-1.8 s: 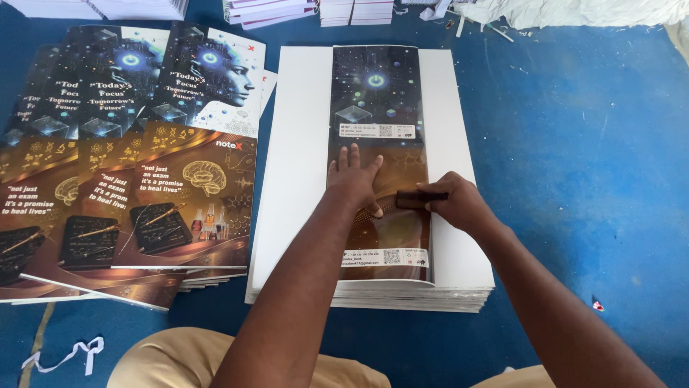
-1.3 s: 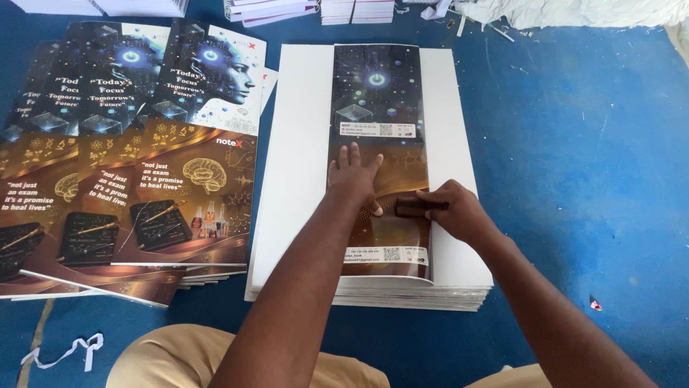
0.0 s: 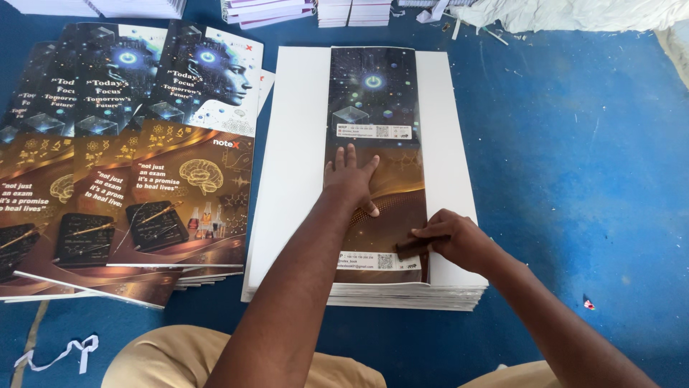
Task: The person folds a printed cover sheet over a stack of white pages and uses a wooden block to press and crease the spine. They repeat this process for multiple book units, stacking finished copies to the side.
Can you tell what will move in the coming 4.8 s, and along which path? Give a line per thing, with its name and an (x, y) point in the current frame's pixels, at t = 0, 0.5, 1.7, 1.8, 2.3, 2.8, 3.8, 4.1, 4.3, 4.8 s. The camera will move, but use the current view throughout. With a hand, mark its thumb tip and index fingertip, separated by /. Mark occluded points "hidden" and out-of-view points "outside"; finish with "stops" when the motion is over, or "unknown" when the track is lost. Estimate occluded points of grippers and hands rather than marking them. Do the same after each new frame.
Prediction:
dark wooden block: (416, 246) (419, 262) (445, 227) (458, 215) (495, 198) (489, 206) stops
left hand: (376, 217)/(377, 155) (376, 217)/(377, 155) (376, 217)/(377, 154) (375, 216)/(377, 153) (375, 215)/(377, 153) (377, 215)/(377, 152) (377, 216)/(378, 153) (377, 212)/(377, 176) (378, 197)/(377, 190) (428, 215)/(390, 162)
right hand: (430, 249)/(412, 236) (432, 261)/(412, 247) (449, 227)/(438, 212) (463, 212)/(456, 196) (501, 192)/(505, 176) (503, 195)/(514, 178) (423, 197)/(440, 179) (422, 191)/(434, 180) (427, 190)/(432, 182) (438, 172)/(421, 183)

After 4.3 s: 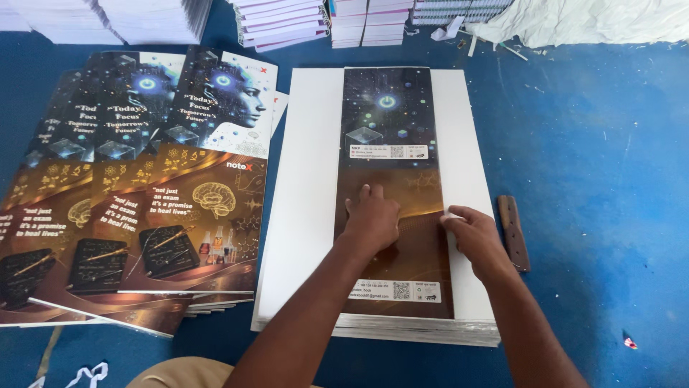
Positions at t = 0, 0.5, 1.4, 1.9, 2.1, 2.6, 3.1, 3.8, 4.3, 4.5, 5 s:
printed cover sheet: (391, 184) (389, 188) (372, 176) (350, 170) (325, 165) (282, 170) (210, 162) (175, 180) (158, 178) (150, 180) (132, 184)
left hand: (392, 227)/(391, 219) (446, 248)/(404, 190) (424, 214)/(386, 164) (363, 198)/(349, 157) (321, 195)/(316, 145) (259, 197)/(269, 125) (175, 191)/(186, 127) (125, 212)/(128, 161) (102, 217)/(91, 171) (100, 222)/(89, 178) (82, 227)/(73, 192)
right hand: (444, 219)/(449, 210) (456, 201)/(438, 212) (446, 205)/(430, 214) (441, 207)/(428, 215) (439, 207)/(428, 215) (437, 211)/(428, 216) (429, 214)/(426, 218) stops

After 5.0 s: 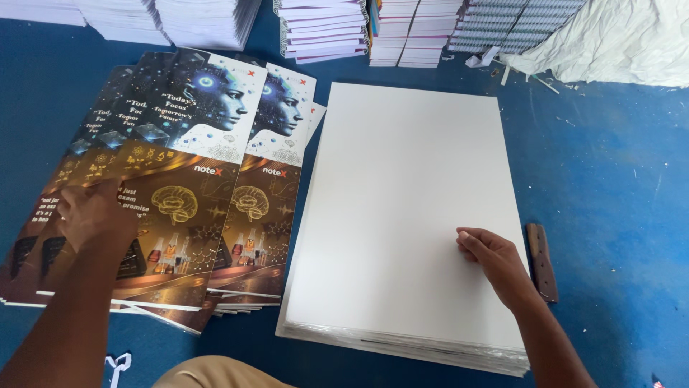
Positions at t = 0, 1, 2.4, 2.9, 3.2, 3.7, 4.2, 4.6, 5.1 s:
left hand: (121, 214)/(115, 179) (169, 203)/(105, 183) (258, 173)/(256, 187) (300, 202)/(300, 202) (320, 212)/(319, 208) (333, 227)/(326, 210) stops
right hand: (465, 237)/(460, 233) (464, 236)/(459, 233) (463, 237)/(460, 234) (464, 237)/(461, 233) (464, 237)/(460, 232) (475, 246)/(481, 230) (490, 243)/(523, 226) (489, 244)/(529, 235) (514, 230)/(531, 224)

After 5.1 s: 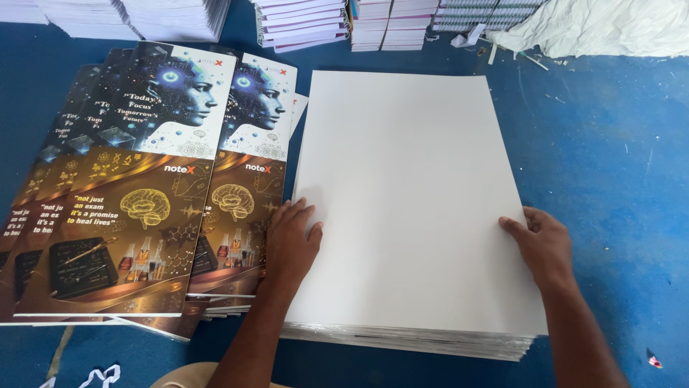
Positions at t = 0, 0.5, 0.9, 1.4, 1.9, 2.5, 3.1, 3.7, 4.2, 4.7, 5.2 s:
printed cover sheet with white back: (406, 192) (409, 194) (410, 196) (421, 196) (436, 198) (452, 199) (460, 202) (459, 200) (470, 201) (457, 189) (444, 188)
left hand: (319, 225)/(310, 208) (302, 215)/(292, 202) (304, 217)/(293, 208) (318, 225)/(306, 206) (327, 223)/(314, 204) (346, 223)/(334, 207) (365, 227)/(353, 212) (370, 229)/(355, 212) (370, 229)/(356, 213) (370, 228)/(363, 226) (368, 230)/(361, 225)
right hand: (502, 218)/(520, 211) (512, 222)/(521, 212) (515, 223)/(523, 213) (536, 222)/(535, 212) (563, 219)/(553, 203) (575, 206)/(571, 190) (533, 202)/(538, 180) (510, 197)/(501, 170) (477, 206)/(482, 174) (443, 217)/(448, 184) (422, 225)/(431, 193)

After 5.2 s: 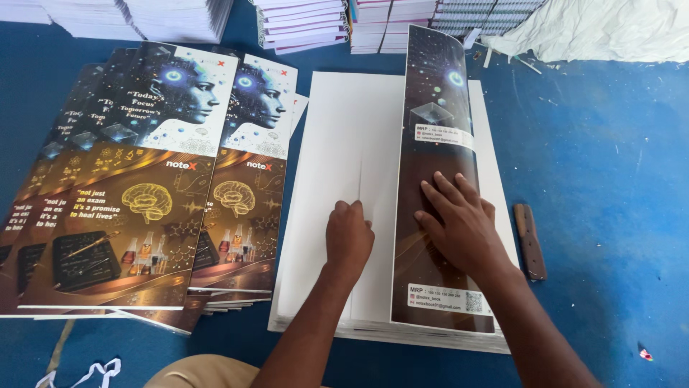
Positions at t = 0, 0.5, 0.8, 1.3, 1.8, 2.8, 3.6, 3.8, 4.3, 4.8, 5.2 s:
printed cover sheet with white back: (439, 181) (428, 181) (424, 181) (420, 178) (420, 178) (413, 184) (412, 186) (412, 186) (412, 187) (411, 187) (410, 182)
left hand: (366, 223)/(359, 218) (367, 207)/(363, 210) (385, 209)/(375, 220) (382, 212)/(371, 219) (379, 209)/(365, 224) (367, 215)/(357, 215) (358, 211)/(359, 206) (361, 210)/(359, 201) (385, 212)/(383, 204) (400, 248)/(391, 188) (401, 250)/(399, 181)
right hand: (418, 216)/(427, 185) (404, 215)/(411, 184) (397, 213)/(405, 182) (415, 186)/(422, 191) (436, 181)/(458, 148) (419, 189)/(441, 154) (414, 192)/(436, 156) (413, 193)/(434, 157) (413, 194)/(434, 161) (412, 194)/(432, 163) (411, 195)/(430, 168)

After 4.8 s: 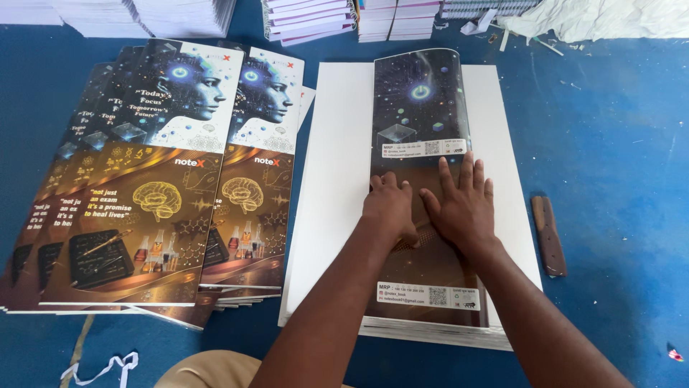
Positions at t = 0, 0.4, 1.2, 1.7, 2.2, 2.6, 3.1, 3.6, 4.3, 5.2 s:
dark wooden block: (548, 235) (548, 235) (548, 235) (548, 235) (548, 235) (545, 236) (543, 235) (520, 195) (461, 234) (468, 200)
left hand: (412, 246)/(402, 184) (412, 248)/(410, 177) (406, 245)/(409, 181) (412, 249)/(410, 181) (411, 249)/(409, 181) (410, 249)/(410, 181) (412, 250)/(409, 182) (411, 252)/(410, 182) (409, 250)/(410, 183) (416, 251)/(413, 174)
right hand: (424, 191)/(444, 158) (422, 192)/(443, 163) (428, 189)/(456, 161) (482, 184)/(490, 187) (541, 210)/(543, 201) (539, 233)/(556, 224) (534, 232)/(550, 227) (521, 201)/(523, 183) (468, 241)/(455, 219) (473, 207)/(465, 189)

